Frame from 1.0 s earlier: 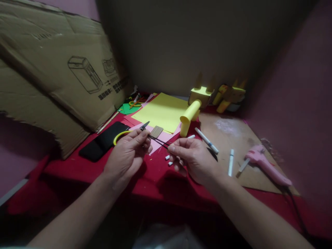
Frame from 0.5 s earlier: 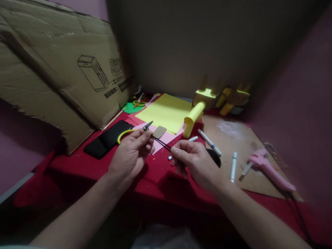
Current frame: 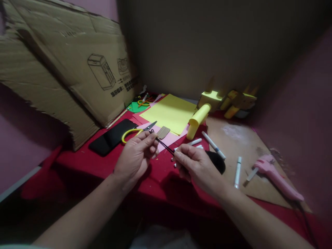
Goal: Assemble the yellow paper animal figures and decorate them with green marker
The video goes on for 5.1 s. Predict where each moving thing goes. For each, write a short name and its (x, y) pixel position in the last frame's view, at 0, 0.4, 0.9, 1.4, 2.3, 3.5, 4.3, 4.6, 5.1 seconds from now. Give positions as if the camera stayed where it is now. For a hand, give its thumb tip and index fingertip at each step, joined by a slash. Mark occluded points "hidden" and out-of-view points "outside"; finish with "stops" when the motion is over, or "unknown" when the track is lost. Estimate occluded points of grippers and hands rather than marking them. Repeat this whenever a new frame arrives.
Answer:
black yarn strands: (164, 145) (163, 148) (161, 149) (164, 161) (178, 154) (173, 162) (175, 164) (175, 166) (174, 167)
left hand: (161, 135)/(154, 136) (158, 139)/(153, 141) (156, 143)/(151, 141) (152, 144)/(150, 140) (176, 173)/(178, 182) (161, 164)/(165, 168) (165, 167)/(172, 166) (166, 167)/(174, 168) (168, 168)/(170, 161)
right hand: (172, 151)/(177, 162) (173, 154)/(177, 167) (173, 155)/(178, 167) (171, 158)/(178, 169) (186, 152)/(191, 164) (177, 160)/(183, 169) (177, 160)/(183, 167) (176, 161)/(180, 167) (175, 160)/(184, 170)

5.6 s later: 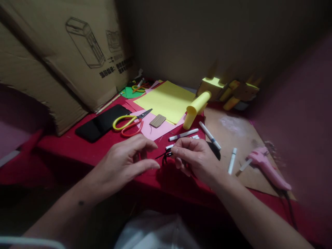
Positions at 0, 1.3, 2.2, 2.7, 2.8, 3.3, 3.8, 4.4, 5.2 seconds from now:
black yarn strands: (167, 155) (165, 141) (169, 142) (170, 145) stops
left hand: (160, 160)/(158, 153) (165, 135)/(163, 138) (170, 139)/(165, 140) (171, 135)/(165, 141) (171, 135)/(167, 142) (175, 138)/(169, 145) (174, 141)/(169, 141) (171, 145)/(173, 148) (167, 155)/(179, 145)
right hand: (169, 148)/(178, 157) (177, 149)/(167, 142) (176, 136)/(173, 133) (173, 137)/(175, 131) (174, 136)/(179, 130) (169, 143)/(169, 141) (171, 139)/(174, 139) (171, 141)/(176, 139) (171, 142)/(179, 140)

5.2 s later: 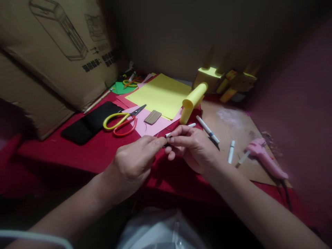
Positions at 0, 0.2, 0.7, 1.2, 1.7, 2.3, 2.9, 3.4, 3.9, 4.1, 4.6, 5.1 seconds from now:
black yarn strands: (167, 145) (167, 144) (165, 144) (164, 149) (163, 151) (163, 150) (161, 149) (159, 148) (160, 149) (161, 148) (158, 141) (164, 139)
left hand: (163, 154)/(176, 142) (163, 149)/(170, 143) (163, 148)/(164, 150) (167, 141)/(168, 140) (168, 141)/(166, 143) (167, 141)/(166, 141) (162, 138)/(158, 140) (162, 135)/(156, 136) (163, 137)/(157, 137) (162, 137)/(157, 137) (155, 135)/(155, 135) (160, 139)/(162, 141)
right hand: (167, 140)/(175, 138) (167, 141)/(175, 138) (168, 145)/(170, 142) (172, 142)/(170, 149) (173, 141)/(170, 147) (173, 141)/(169, 146) (175, 141)/(171, 145) (173, 143)/(170, 150) (173, 144)/(171, 153) (173, 145)/(170, 153) (171, 139)/(171, 139) (170, 133)/(172, 141)

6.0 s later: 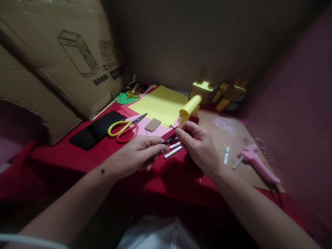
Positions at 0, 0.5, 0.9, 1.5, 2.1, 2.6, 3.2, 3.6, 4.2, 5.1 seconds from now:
black yarn strands: (170, 138) (175, 132) (179, 130) (180, 120) (180, 119) (181, 124) (179, 131) (173, 135) (175, 144) (173, 117)
red and yellow scissors: (128, 127) (128, 127) hidden hidden (145, 172) (145, 163) (123, 126) (127, 131) (123, 124) (123, 124)
left hand: (169, 147)/(161, 158) (158, 145)/(155, 153) unknown
right hand: (176, 129)/(181, 139) (184, 121)/(187, 131) (185, 118)/(187, 127) (188, 109)/(191, 116) (191, 109)/(193, 115) (188, 116)/(191, 122) (181, 121)/(184, 129) (175, 126)/(179, 134) (178, 124)/(184, 136) (212, 107)/(212, 118)

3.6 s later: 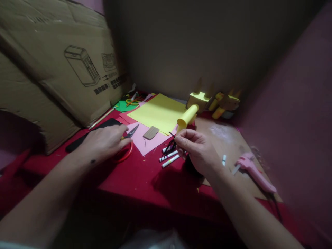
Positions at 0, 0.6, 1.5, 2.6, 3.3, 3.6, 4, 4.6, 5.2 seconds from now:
black yarn strands: (171, 145) (173, 154) (172, 127) (169, 122) (168, 123) (168, 123) (168, 126) (168, 127) (171, 121)
red and yellow scissors: (126, 140) (122, 134) stops
pink hot glue gun: (252, 168) (252, 168) (252, 168) (248, 162) (271, 157) (292, 112) (283, 98) (261, 109) (239, 117)
left hand: (132, 137)/(130, 135) (178, 143)/(179, 142) (179, 118)/(178, 124) (175, 116)/(173, 116) (173, 116)/(172, 118) (174, 117)/(172, 118) (174, 119)/(173, 122) stops
right hand: (174, 137)/(178, 144) (176, 134)/(182, 146) (208, 118)/(209, 128) (250, 168)/(248, 157) (257, 161)/(255, 157) (278, 123)/(270, 124) (273, 109)/(263, 105) (257, 120)/(245, 115) unknown

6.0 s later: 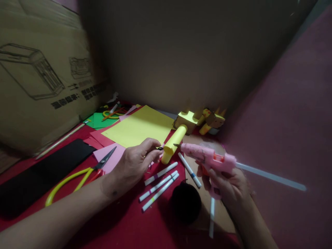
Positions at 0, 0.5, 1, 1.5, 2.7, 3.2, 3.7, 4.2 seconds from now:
black yarn strands: (158, 150) (134, 169) (134, 181) (133, 180) (131, 180) hidden hidden hidden
pink hot glue gun: (212, 162) (222, 173) (227, 179) (228, 178) (241, 179) (213, 156) (210, 157) (211, 157)
left hand: (160, 150)/(161, 151) (156, 156)/(151, 161) (151, 170)/(144, 174) (151, 170)/(145, 173) (154, 172)/(146, 174) (152, 174)/(146, 177) stops
right hand: (206, 169)/(202, 178) (221, 178)/(223, 174) (227, 187)/(229, 183) (227, 185)/(229, 181) (239, 181)/(229, 177) (213, 158)/(213, 177) (211, 159)/(206, 176) (210, 160)/(212, 178)

